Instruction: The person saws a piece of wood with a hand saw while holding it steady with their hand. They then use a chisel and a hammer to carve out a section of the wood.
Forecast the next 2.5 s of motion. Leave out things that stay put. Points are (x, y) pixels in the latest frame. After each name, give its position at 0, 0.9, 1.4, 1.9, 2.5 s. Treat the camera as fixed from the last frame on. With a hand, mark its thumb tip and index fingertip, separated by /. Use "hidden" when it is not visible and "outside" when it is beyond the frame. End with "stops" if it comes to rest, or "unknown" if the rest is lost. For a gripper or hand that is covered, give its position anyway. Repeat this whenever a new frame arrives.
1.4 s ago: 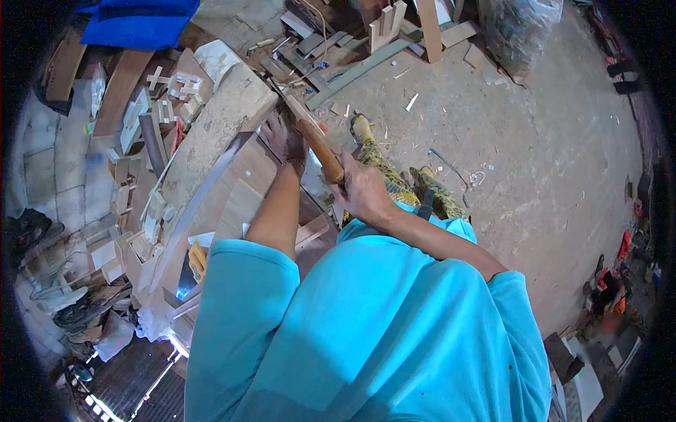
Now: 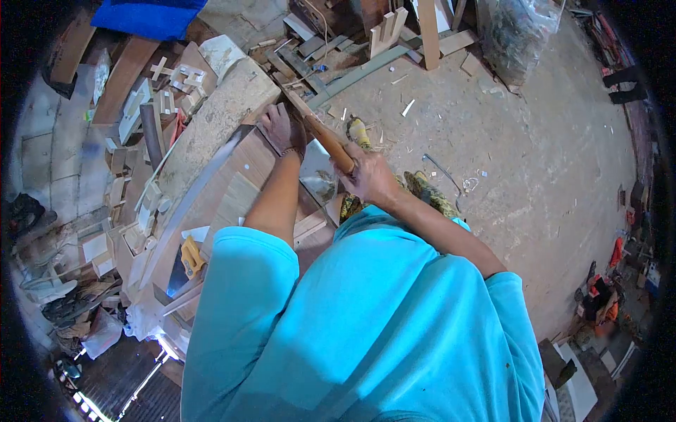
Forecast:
hand saw with wooden handle: (314, 126) (315, 122) (329, 132) (325, 129) (330, 126)
right hand: (336, 168)/(344, 158) (335, 165)/(347, 150) (347, 170)/(355, 165) stops

